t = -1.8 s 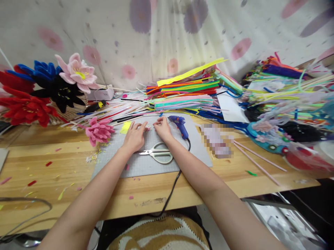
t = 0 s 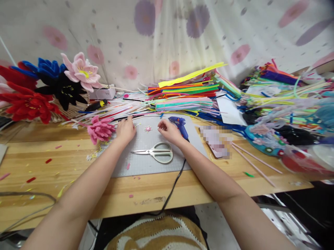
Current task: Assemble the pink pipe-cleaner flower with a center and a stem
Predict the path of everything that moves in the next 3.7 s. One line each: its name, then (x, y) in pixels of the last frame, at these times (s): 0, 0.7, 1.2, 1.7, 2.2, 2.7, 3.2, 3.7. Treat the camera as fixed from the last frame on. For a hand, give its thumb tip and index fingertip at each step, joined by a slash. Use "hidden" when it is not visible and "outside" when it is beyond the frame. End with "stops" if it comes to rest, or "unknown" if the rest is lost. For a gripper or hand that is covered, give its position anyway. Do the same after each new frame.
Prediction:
left hand: (132, 127)/(132, 118) (142, 127)/(142, 118) (142, 126)/(138, 117) (145, 125)/(139, 121) (146, 127)/(140, 121) (146, 129)/(142, 121) (146, 124)/(143, 117) (152, 130)/(145, 123)
right hand: (159, 129)/(158, 128) (147, 125)/(151, 123) (148, 125)/(152, 120) (148, 124)/(153, 119) (148, 125)/(152, 120) (149, 129)/(152, 123) (149, 134)/(152, 127) (148, 133)/(153, 126)

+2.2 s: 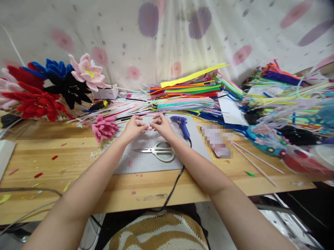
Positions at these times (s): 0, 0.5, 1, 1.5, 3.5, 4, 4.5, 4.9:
left hand: (149, 126)/(143, 120) (148, 128)/(144, 120) (149, 123)/(145, 116) (154, 128)/(147, 122) (141, 133)/(149, 120) stops
right hand: (150, 124)/(154, 120) (151, 128)/(154, 122) (151, 133)/(154, 126) (150, 132)/(156, 125) (150, 131)/(154, 129) (151, 132)/(155, 130) (154, 131)/(156, 124) (152, 132)/(154, 125)

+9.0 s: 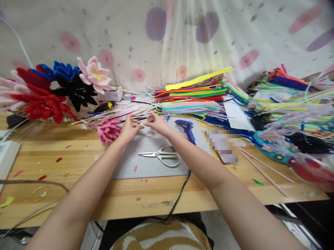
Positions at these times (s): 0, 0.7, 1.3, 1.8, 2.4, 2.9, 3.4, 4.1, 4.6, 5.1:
left hand: (143, 127)/(136, 117) (141, 127)/(138, 116) (142, 124)/(140, 114) (154, 129)/(148, 119) (142, 127)/(142, 119) (148, 135)/(153, 119) (148, 137)/(155, 121) (149, 137)/(156, 123) (149, 138)/(156, 120) (147, 136)/(153, 119)
right hand: (145, 124)/(148, 119) (152, 121)/(156, 117) (158, 125)/(162, 121) (156, 125)/(160, 122) (161, 127)/(163, 124) (159, 128)/(161, 125) (158, 128)/(161, 125) (158, 128)/(161, 125) (162, 127)/(164, 123) (163, 127)/(164, 124)

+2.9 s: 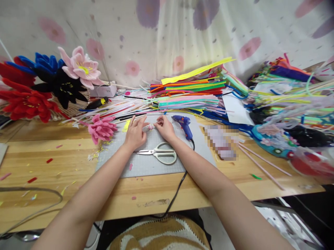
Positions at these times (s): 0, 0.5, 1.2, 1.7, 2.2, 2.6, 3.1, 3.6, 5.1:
left hand: (143, 132)/(148, 116) (143, 134)/(150, 117) (144, 135)/(152, 120) (144, 135)/(151, 117) (142, 134)/(148, 116) (133, 123)/(132, 113) (135, 125)/(135, 116) (149, 116)/(146, 117) (154, 122)/(144, 117)
right hand: (155, 124)/(157, 121) (154, 125)/(156, 122) (154, 125)/(157, 122) (158, 123)/(160, 120) (159, 124)/(161, 120) (159, 124)/(161, 120) (159, 122)/(162, 119) (150, 117)/(156, 114) (153, 127)/(158, 120)

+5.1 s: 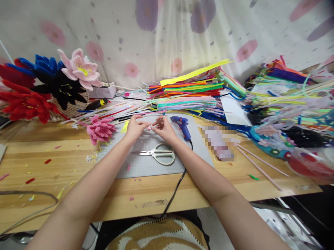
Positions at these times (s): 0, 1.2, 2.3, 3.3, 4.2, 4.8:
left hand: (152, 123)/(143, 118) (144, 136)/(149, 120) (143, 135)/(150, 121) (142, 134)/(148, 120) (141, 134)/(148, 119) (136, 130)/(135, 120)
right hand: (152, 128)/(157, 121) (153, 130)/(154, 123) (156, 130)/(155, 123) (154, 129)/(153, 122) (161, 129)/(160, 121) (162, 126)/(161, 121)

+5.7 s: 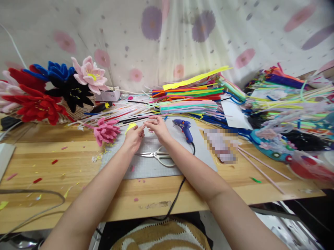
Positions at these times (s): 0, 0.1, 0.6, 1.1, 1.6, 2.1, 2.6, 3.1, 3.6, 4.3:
left hand: (146, 125)/(138, 125) (147, 126)/(139, 126) (147, 125)/(142, 122) (149, 125)/(143, 121) (151, 127)/(147, 121) (151, 127)/(148, 121) (150, 128)/(148, 121) (144, 127)/(146, 119) (145, 129)/(147, 120) (148, 130)/(147, 122)
right hand: (145, 123)/(150, 119) (144, 123)/(150, 119) (148, 126)/(147, 118) (159, 129)/(159, 122) (162, 130)/(159, 122) (161, 133)/(154, 123) stops

